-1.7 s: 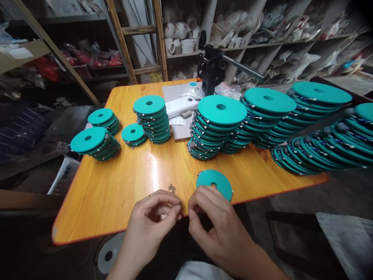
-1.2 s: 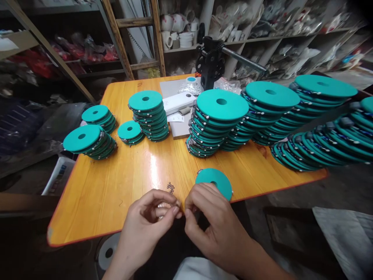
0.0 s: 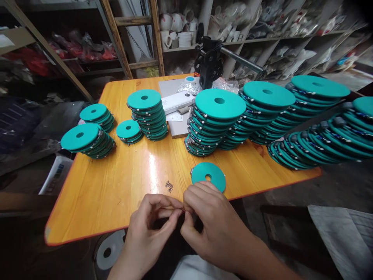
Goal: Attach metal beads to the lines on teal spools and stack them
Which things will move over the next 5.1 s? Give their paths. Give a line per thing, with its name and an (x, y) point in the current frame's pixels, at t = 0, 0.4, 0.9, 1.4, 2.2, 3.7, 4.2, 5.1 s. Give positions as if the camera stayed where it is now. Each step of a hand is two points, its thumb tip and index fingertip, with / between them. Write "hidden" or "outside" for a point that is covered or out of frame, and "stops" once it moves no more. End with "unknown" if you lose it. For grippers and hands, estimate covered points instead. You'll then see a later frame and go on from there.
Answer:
left hand: (177, 211)/(170, 208) (176, 212)/(171, 209) (177, 214)/(174, 211) (168, 205)/(157, 212) (181, 208)/(172, 199) (205, 200)/(208, 203) (207, 204)/(211, 207) (201, 204)/(205, 213)
right hand: (190, 215)/(191, 219) (189, 215)/(191, 219) (189, 213)/(190, 219) (187, 210)/(182, 212) (197, 208)/(194, 213) (216, 205)/(211, 208) (220, 203)/(215, 210) (214, 205)/(217, 201)

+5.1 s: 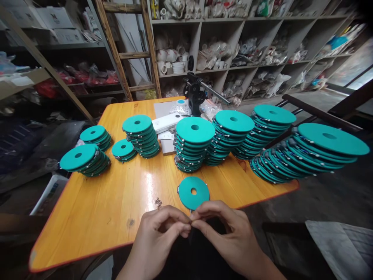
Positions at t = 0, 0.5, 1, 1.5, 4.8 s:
left hand: (185, 220)/(188, 229) (176, 226)/(186, 233) (178, 225)/(189, 227) (175, 222)/(181, 235) unknown
right hand: (196, 221)/(197, 216) (198, 224)/(199, 220) (209, 207)/(212, 182) (204, 213)/(207, 188) outside

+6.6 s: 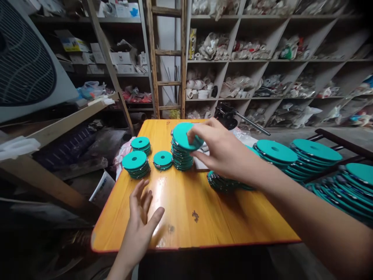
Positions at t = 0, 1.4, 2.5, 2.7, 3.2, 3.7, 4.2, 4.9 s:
teal spool: (163, 158) (188, 193) (232, 212) stops
left hand: (158, 203)/(145, 182) (173, 210)/(177, 208) (194, 221)/(194, 221) (195, 219)/(196, 222) (203, 225)/(202, 230) (209, 230)/(210, 232) (209, 231)/(206, 231) (209, 231)/(205, 229)
right hand: (197, 152)/(193, 147) (191, 216)/(183, 206) (223, 233)/(216, 235) (219, 233)/(215, 235) (222, 232)/(222, 241) (220, 235)/(219, 241) stops

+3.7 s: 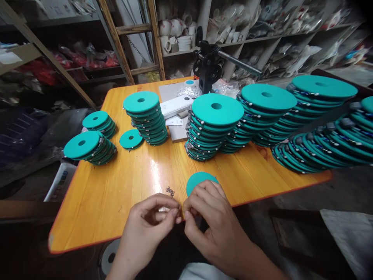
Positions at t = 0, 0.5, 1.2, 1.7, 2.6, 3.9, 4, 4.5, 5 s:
left hand: (178, 210)/(179, 211) (179, 210)/(176, 209) (179, 210)/(176, 208) (179, 209)/(176, 209) (177, 210)/(167, 214) (192, 207)/(195, 206) (192, 207)/(196, 207) (192, 207)/(196, 208) (190, 207)/(192, 212)
right hand: (191, 212)/(189, 219) (190, 211)/(190, 218) (190, 213)/(191, 220) (191, 212)/(191, 220) (185, 218)/(177, 214) (206, 205)/(203, 210) (205, 206)/(202, 211) (205, 206)/(202, 212) (205, 205)/(197, 210)

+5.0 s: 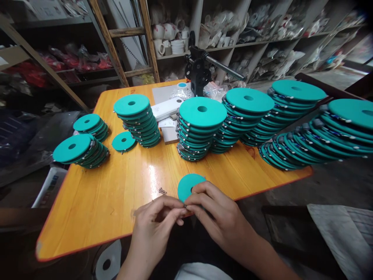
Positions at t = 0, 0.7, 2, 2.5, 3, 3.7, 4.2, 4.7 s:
teal spool: (192, 189) (192, 189) outside outside hidden hidden outside outside
left hand: (180, 206)/(182, 211) (175, 220)/(184, 224) unknown
right hand: (194, 204)/(186, 209) (202, 215)/(206, 180) outside outside outside outside outside outside

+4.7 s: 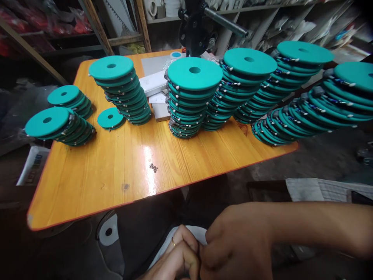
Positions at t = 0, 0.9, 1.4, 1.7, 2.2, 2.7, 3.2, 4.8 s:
teal spool: outside outside outside outside outside (183, 272) (174, 253) (101, 58)
left hand: (195, 271)/outside (182, 259)/(175, 269) (181, 267)/(172, 276) (181, 278)/outside outside outside (166, 258)/(189, 218) (82, 165)/(84, 153)
right hand: outside/(230, 279) (196, 279)/(193, 277) outside outside outside outside (198, 216)/(192, 219) (112, 81)/(97, 55)

